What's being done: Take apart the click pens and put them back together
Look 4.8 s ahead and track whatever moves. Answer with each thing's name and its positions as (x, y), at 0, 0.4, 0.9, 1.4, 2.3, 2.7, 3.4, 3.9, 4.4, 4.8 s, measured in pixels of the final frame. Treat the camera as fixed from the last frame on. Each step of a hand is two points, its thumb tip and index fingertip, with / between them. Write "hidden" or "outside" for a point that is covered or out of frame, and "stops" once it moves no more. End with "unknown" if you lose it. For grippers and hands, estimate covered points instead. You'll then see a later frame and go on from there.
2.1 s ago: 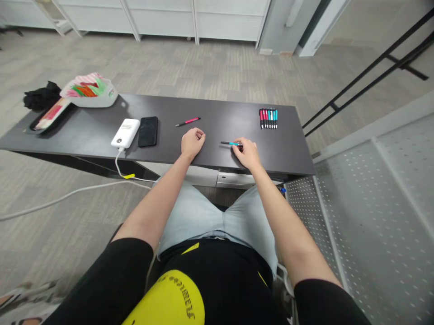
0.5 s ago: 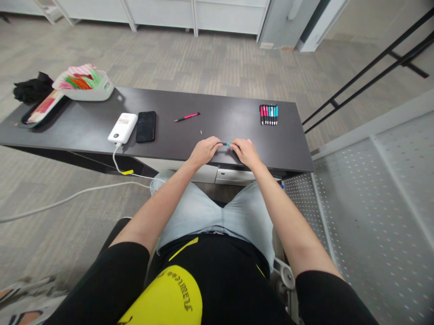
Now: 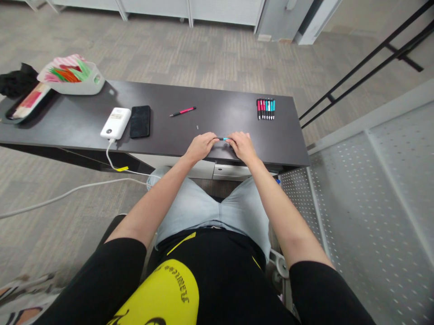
teal click pen barrel: (226, 139) (225, 138) (231, 132) (237, 132) (231, 136) (230, 137) (232, 137) (238, 134) stops
black pen grip section: (220, 139) (220, 136) (225, 125) (227, 124) (223, 134) (223, 134) (223, 135) (216, 128) (198, 127) (201, 128)
left hand: (220, 139)/(216, 145) (219, 137)/(219, 135) (229, 124)/(231, 126) (232, 121)/(228, 126) (224, 128)/(216, 140) (225, 128)/(215, 140) (223, 127)/(212, 140) (214, 126)/(210, 131) (203, 127)/(203, 126) (204, 128)/(205, 129)
right hand: (225, 136)/(225, 144) (225, 138)/(225, 146) (230, 130)/(230, 142) (231, 133)/(228, 134) (225, 138)/(221, 138) (226, 138)/(221, 138) (227, 137)/(223, 137) (233, 132)/(228, 135) stops

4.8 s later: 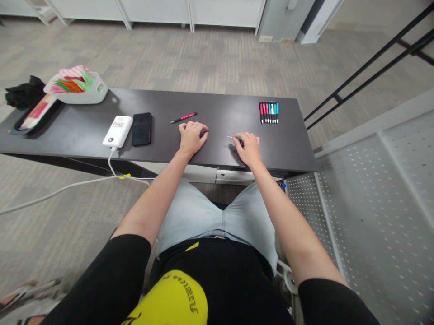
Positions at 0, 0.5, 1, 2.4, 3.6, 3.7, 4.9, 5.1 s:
left hand: (206, 134)/(207, 134) (206, 139)/(209, 139) (202, 137)/(208, 137) (202, 138)/(202, 131) (197, 133)/(201, 132) (200, 134)/(200, 133) (217, 143)/(220, 145) (205, 136)/(207, 136)

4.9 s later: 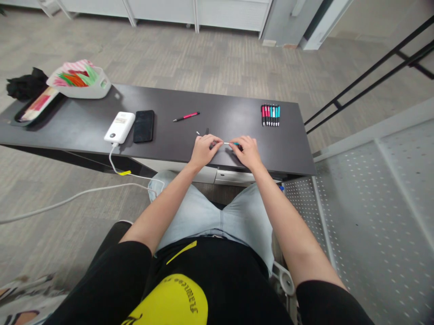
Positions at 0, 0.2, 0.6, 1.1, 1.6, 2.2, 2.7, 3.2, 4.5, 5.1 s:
thin white ink refill: (226, 143) (228, 140) (229, 139) (229, 139) (229, 140) (229, 139) (229, 139) (229, 140) (212, 139) (212, 134)
left hand: (218, 143)/(221, 145) (206, 136)/(209, 136) (212, 135)/(212, 138) (209, 137)/(210, 134) (208, 138)/(211, 137) (209, 138)/(214, 139) (209, 138)/(212, 137) (210, 139)/(215, 139) (207, 148)/(212, 148) (210, 145)/(215, 146)

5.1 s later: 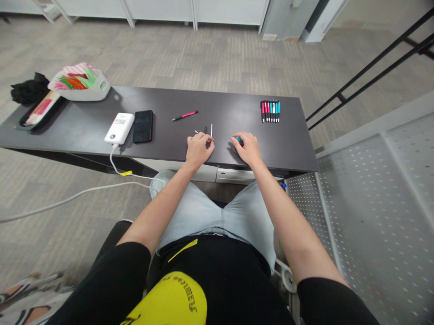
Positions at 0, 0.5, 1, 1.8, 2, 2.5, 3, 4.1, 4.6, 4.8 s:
teal click pen barrel: (239, 140) (238, 141) (241, 150) (244, 137) (235, 127) (230, 129) (231, 132) (247, 131) (230, 144) (225, 149)
left hand: (210, 143)/(215, 144) (211, 142)/(214, 143) (208, 139)/(211, 135) (208, 137)/(212, 136) (209, 137)/(213, 136) (209, 138)/(212, 133) (214, 134)/(215, 126) (215, 137)/(216, 138) stops
right hand: (231, 138)/(229, 142) (232, 142)/(229, 140) (240, 145)/(240, 138) (236, 143)/(241, 130) (228, 133)/(231, 123) (220, 133)/(225, 123) (224, 142)/(222, 129) (249, 120)/(256, 118) (226, 149)/(234, 134) (220, 154)/(226, 139)

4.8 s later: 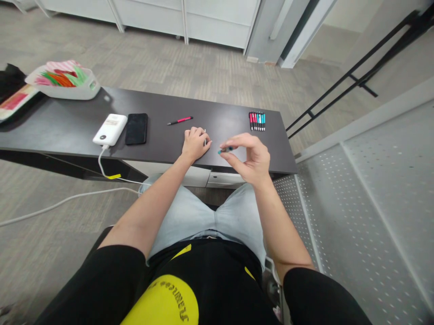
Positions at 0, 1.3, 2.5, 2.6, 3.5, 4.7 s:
teal click pen barrel: (227, 150) (218, 143) (216, 139) (216, 139) (216, 139) (228, 140)
left hand: (208, 142)/(208, 143) (208, 143)/(211, 139) (190, 135)/(188, 138) (189, 135)/(189, 137) (191, 136)/(194, 134) (215, 142)/(213, 142)
right hand: (220, 154)/(226, 141) (216, 138)/(214, 136) (228, 135)/(229, 134) (232, 139)/(231, 138) (223, 145)/(212, 142) (227, 141)/(223, 140)

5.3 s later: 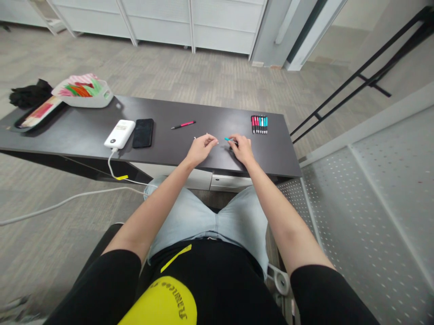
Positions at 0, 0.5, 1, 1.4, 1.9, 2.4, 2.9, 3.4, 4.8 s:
thin white ink refill: hidden hidden hidden hidden hidden (206, 140) (214, 146) (213, 143) (222, 138)
left hand: (217, 142)/(216, 145) (221, 144)/(219, 142) (221, 144)/(220, 146) (218, 143)/(218, 145) (221, 146)/(220, 143) (205, 148)/(207, 146) (207, 151)/(209, 151) (202, 147)/(201, 148) (216, 136)/(221, 129)
right hand: (229, 142)/(223, 141) (224, 146)/(220, 146) (224, 145)/(221, 144) (222, 146)/(221, 146) (220, 144)/(220, 147) (231, 138)/(232, 139) (231, 138)/(232, 137) (229, 138)/(230, 138) (222, 144)/(220, 144)

